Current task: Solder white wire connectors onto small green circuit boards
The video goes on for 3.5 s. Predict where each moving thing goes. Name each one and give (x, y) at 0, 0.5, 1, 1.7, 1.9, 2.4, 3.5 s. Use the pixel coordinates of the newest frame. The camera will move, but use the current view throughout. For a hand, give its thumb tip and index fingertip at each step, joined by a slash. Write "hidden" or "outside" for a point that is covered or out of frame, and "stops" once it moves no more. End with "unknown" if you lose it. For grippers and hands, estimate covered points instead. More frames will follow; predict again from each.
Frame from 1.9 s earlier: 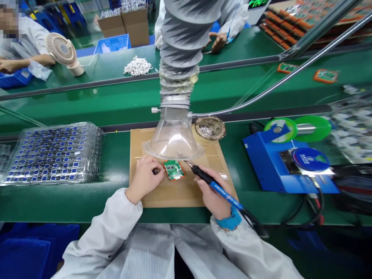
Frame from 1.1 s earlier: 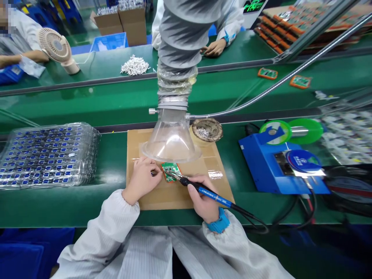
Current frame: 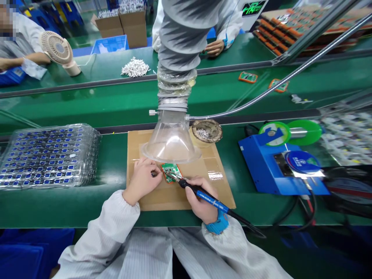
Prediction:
blue soldering iron: (201, 194) (203, 193) (203, 194) (234, 186) (237, 174) (232, 172) (224, 182)
green circuit board in orange frame: (171, 173) (171, 173) (172, 172) (173, 174) (170, 181) (131, 135) (96, 108)
left hand: (159, 172)/(160, 178) (159, 172)/(159, 178) (159, 172)/(159, 178) (158, 176)/(158, 179) (156, 176)/(154, 179) (122, 124)/(119, 125) (69, 160)/(68, 159)
right hand: (186, 186)/(187, 185) (188, 185)/(189, 184) (188, 186)/(189, 184) (219, 176)/(217, 174) (223, 167)/(224, 161) (219, 159)/(220, 151) (211, 174)/(210, 171)

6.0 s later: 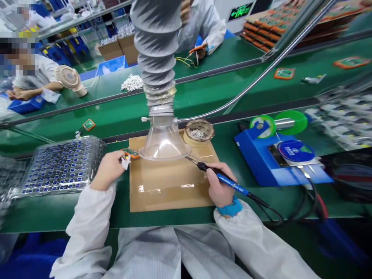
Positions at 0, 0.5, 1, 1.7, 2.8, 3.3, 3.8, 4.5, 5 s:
blue soldering iron: (222, 177) (190, 187) (184, 190) (185, 190) (205, 192) (203, 193) (203, 194) (204, 194) (214, 189)
green circuit board in orange frame: (131, 153) (155, 176) (162, 180) (164, 177) (171, 173) stops
left hand: (129, 160)/(127, 164) (154, 180)/(156, 170) (158, 186)/(158, 192) (167, 190)/(167, 193) (164, 178)/(163, 184) stops
right hand: (207, 169)/(205, 167) (175, 179)/(175, 168) (172, 186)/(172, 175) (169, 188)/(172, 179) (190, 187)/(190, 186) (189, 187)/(189, 187) (189, 188)/(189, 187) (190, 188)/(191, 188) (200, 182)/(199, 183)

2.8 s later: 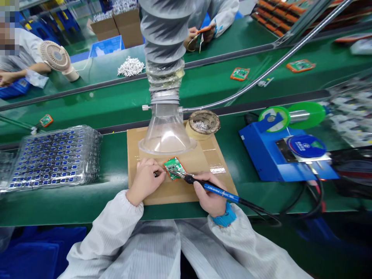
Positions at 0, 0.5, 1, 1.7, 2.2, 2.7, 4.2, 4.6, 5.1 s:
blue soldering iron: (208, 187) (206, 188) (206, 189) (207, 189) (219, 184) (238, 165) (235, 171) stops
green circuit board in orange frame: (174, 168) (175, 167) (174, 167) (174, 167) (174, 167) (156, 170) (32, 124) stops
small blue component: hidden hidden hidden hidden hidden hidden (74, 170) (94, 135) (117, 152)
left hand: (164, 171)/(163, 177) (163, 171)/(163, 178) (164, 171)/(163, 178) (164, 172)/(163, 178) (163, 173)/(162, 178) (145, 161)/(139, 165) (76, 171)/(70, 172) (88, 137)/(86, 139) unknown
right hand: (193, 182)/(192, 180) (191, 181)/(192, 181) (191, 183)/(192, 182) (193, 183)/(193, 183) (204, 177)/(202, 178) (223, 153)/(225, 146) (223, 164)/(224, 158) (221, 161)/(221, 156) (221, 161)/(221, 157)

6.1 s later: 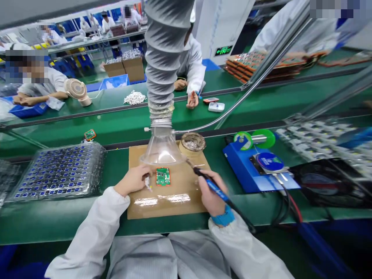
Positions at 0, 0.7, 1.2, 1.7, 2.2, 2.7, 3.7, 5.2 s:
blue soldering iron: (212, 184) (181, 193) (182, 191) (180, 189) (180, 187) (194, 190) (191, 193) (231, 179)
left hand: (147, 179)/(152, 177) (157, 185)/(156, 187) (169, 188)/(164, 192) (165, 184)/(162, 188) (163, 183)/(161, 187) (156, 176)/(156, 180) stops
right hand: (200, 176)/(200, 172) (171, 190)/(169, 180) (168, 187)/(170, 179) (166, 183)/(169, 177) (165, 182)/(169, 176) (180, 184)/(182, 178) (179, 187)/(178, 185) (217, 171)/(219, 169)

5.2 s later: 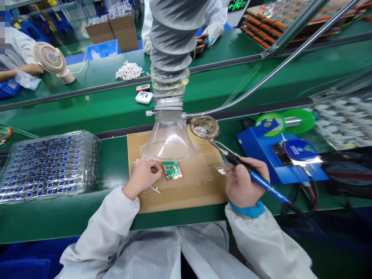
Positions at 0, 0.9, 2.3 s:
blue soldering iron: (255, 176) (240, 179) (242, 163)
green circuit board in orange frame: (172, 170) (118, 119) (118, 119)
left hand: (160, 170)/(160, 176) (123, 134)/(113, 127) (118, 160)/(118, 161)
right hand: (236, 165)/(237, 162) (223, 169)/(225, 164) (242, 158)/(234, 147)

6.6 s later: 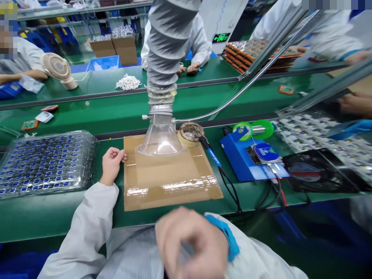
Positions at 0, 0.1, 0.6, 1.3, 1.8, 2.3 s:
small blue component: (124, 157) (127, 156) (130, 147) (133, 150) (150, 165) hidden
left hand: (125, 150)/(120, 154) (125, 151)/(121, 155) (133, 148)/(131, 151) (133, 151)/(132, 149) (149, 168)/(153, 166) (155, 171)/(158, 172)
right hand: (159, 242)/(166, 238) (178, 186)/(181, 196) (201, 141)/(202, 143) (168, 158)/(174, 160) (160, 163)/(162, 165) (149, 169)/(148, 168)

